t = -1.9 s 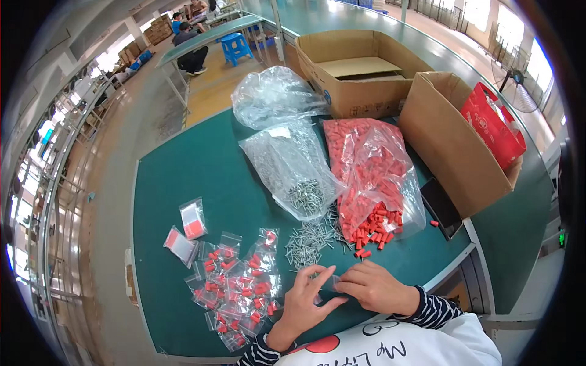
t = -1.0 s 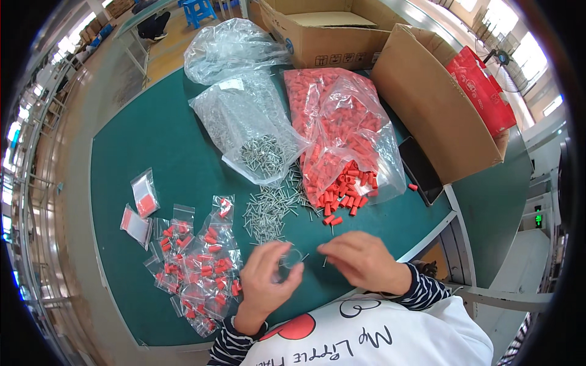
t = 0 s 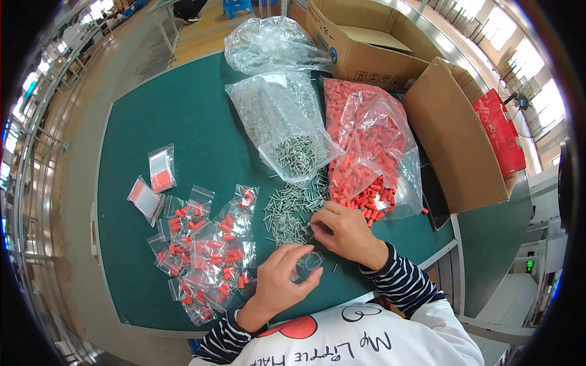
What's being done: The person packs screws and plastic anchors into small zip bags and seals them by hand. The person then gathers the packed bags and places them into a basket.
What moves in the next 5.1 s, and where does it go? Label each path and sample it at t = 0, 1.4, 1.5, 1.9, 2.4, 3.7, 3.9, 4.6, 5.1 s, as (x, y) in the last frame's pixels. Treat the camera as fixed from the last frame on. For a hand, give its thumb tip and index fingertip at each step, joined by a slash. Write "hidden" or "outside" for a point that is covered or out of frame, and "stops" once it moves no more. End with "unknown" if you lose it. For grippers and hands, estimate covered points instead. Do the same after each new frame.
few silver screws: hidden (315, 226) (315, 227) (318, 235) (308, 262) hidden hidden hidden hidden
few red plastic anchors: hidden hidden hidden hidden hidden (323, 255) (320, 256) (320, 259) (301, 267)
left hand: (316, 270)/(311, 248) (318, 268)/(310, 245) (317, 269)/(309, 246) (316, 267)/(307, 242) (317, 269)/(309, 245) (318, 270)/(311, 246) (318, 269)/(310, 245) (317, 269)/(308, 245) (314, 270)/(300, 252)
right hand: (318, 232)/(318, 226) (323, 231)/(322, 226) (323, 230)/(321, 225) (321, 243)/(323, 237) (336, 257)/(332, 249) (335, 266)/(327, 252) (336, 263)/(329, 249) (326, 269)/(330, 252) (315, 275)/(310, 260)

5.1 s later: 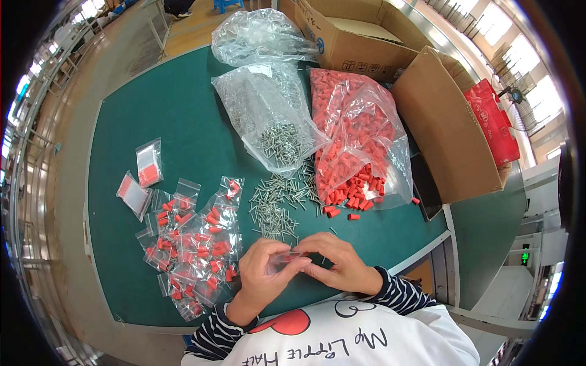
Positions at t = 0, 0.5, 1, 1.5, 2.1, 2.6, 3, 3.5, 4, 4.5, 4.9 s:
small clear zip bag: (286, 260) (302, 248) (310, 251) (271, 241) hidden hidden hidden hidden hidden hidden hidden
small clear zip bag: hidden hidden hidden hidden hidden (299, 254) (299, 253) (306, 248) (305, 256) (299, 250) (294, 240)
few red plastic anchors: (287, 259) (304, 251) (290, 246) (272, 238) hidden hidden hidden hidden hidden hidden hidden
left hand: (302, 261)/(286, 244) (288, 250)/(287, 243) (298, 255)/(298, 249) (281, 241)/(292, 234) (290, 256)/(303, 233) (287, 242)/(294, 230) (291, 247)/(289, 248) (292, 250)/(290, 237) (295, 251)/(297, 240) (296, 250)/(290, 246) (299, 252)/(290, 252)
right hand: (302, 267)/(297, 251) (314, 250)/(311, 244) (315, 250)/(318, 247) (297, 249)/(291, 237) (290, 263)/(288, 251) (305, 239)/(308, 228) (303, 245)/(304, 236) (311, 240)/(310, 235) (307, 250)/(304, 245) (301, 249)/(301, 241) (305, 253)/(303, 242)

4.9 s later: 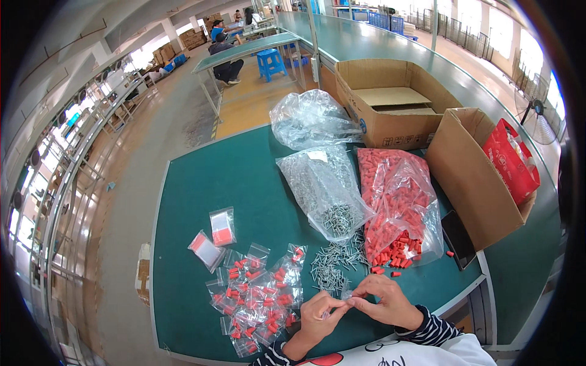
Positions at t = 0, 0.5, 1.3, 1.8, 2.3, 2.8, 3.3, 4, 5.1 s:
small clear zip bag: (346, 294) (353, 289) (354, 287) (350, 287) (382, 258) (393, 272) (371, 281) (348, 281) (346, 274)
left hand: (349, 303)/(342, 303) (349, 301)/(349, 293) (345, 302)/(343, 298) (345, 300)/(344, 294) (380, 266)/(377, 265) (388, 278)/(387, 276) (370, 285)/(369, 283) (344, 289)/(343, 283) (339, 285)/(339, 285)
right hand: (354, 303)/(353, 295) (356, 300)/(359, 296) (359, 303)/(363, 299) (357, 302)/(361, 298) (402, 259)/(404, 253) (402, 263)/(389, 247) (380, 277)/(372, 268) (354, 282)/(350, 273) (352, 288)/(358, 274)

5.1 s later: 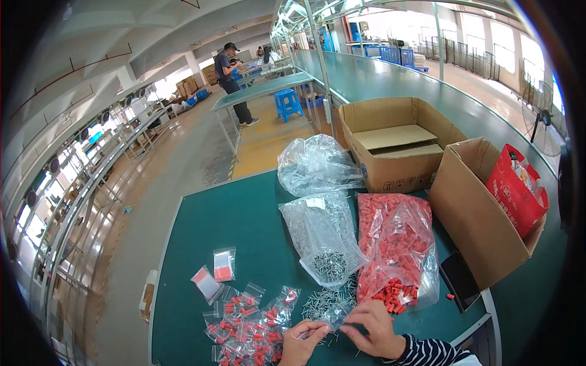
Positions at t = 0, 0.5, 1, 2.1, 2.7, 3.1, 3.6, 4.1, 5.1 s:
small clear zip bag: (335, 317) (327, 321) (326, 324) (336, 331) (337, 344) (325, 333) (326, 328) (331, 333) (335, 333)
left hand: (328, 327)/(329, 327) (335, 332)/(331, 331) (327, 329)/(324, 328) (342, 348)/(335, 318) (343, 350)/(343, 329) (334, 340)/(327, 320) (335, 338)/(328, 319) (340, 337)/(333, 320) (343, 340)/(337, 318)
right hand: (339, 331)/(345, 318) (338, 333)/(340, 328) (339, 340)/(332, 330) (350, 344)/(344, 336) (364, 350)/(357, 342) (375, 328)/(374, 322) (360, 316)/(360, 311) (350, 305)/(352, 302) (344, 328)/(342, 324)

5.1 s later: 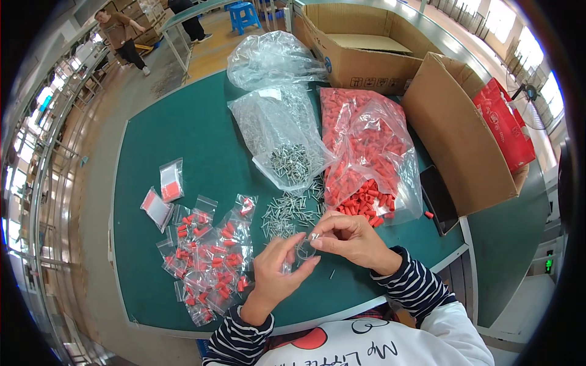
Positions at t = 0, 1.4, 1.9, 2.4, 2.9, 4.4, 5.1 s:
few red plastic anchors: hidden hidden (325, 244) (300, 252) (315, 250) hidden hidden
left hand: (313, 259)/(303, 233) (318, 264)/(309, 240) (317, 261)/(309, 235) (312, 254)/(296, 242) (300, 247)/(297, 245) (323, 242)/(328, 219) (310, 242)/(311, 237)
right hand: (314, 245)/(310, 239) (335, 249)/(329, 240) (326, 255)/(322, 240) (320, 255)/(314, 240) (322, 244)/(317, 242) (321, 245)/(321, 239) (322, 240)/(326, 237)

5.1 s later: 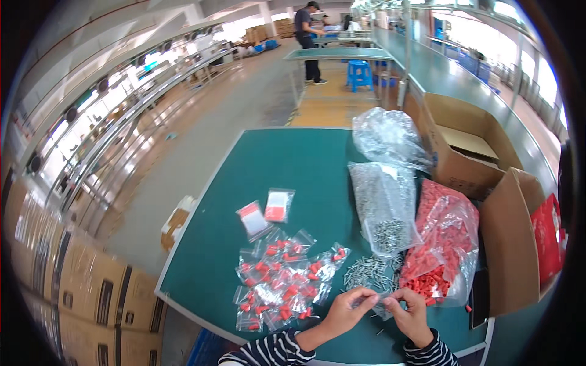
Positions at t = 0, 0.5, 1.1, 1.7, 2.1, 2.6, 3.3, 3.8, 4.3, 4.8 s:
small clear zip bag: (383, 307) (383, 310) (377, 306) (373, 305) (364, 299) (371, 304) (373, 311) (371, 306) (371, 311) (360, 300)
left hand: (376, 301)/(377, 297) (374, 307)/(376, 301) (369, 302)/(369, 302) (369, 308)/(370, 304) (363, 297)/(362, 295) (366, 303)/(363, 302) (367, 299)/(369, 298) (374, 319)/(379, 293) (369, 320)/(376, 302) (367, 308)/(368, 289)
right hand: (386, 302)/(389, 301) (387, 301)/(387, 300) (384, 305)/(383, 298) (376, 309)/(380, 303) (376, 313)/(379, 308) (375, 312)/(380, 305) (374, 320)/(374, 311) (382, 323)/(379, 313) (389, 328)/(387, 317) (378, 289)/(381, 284)

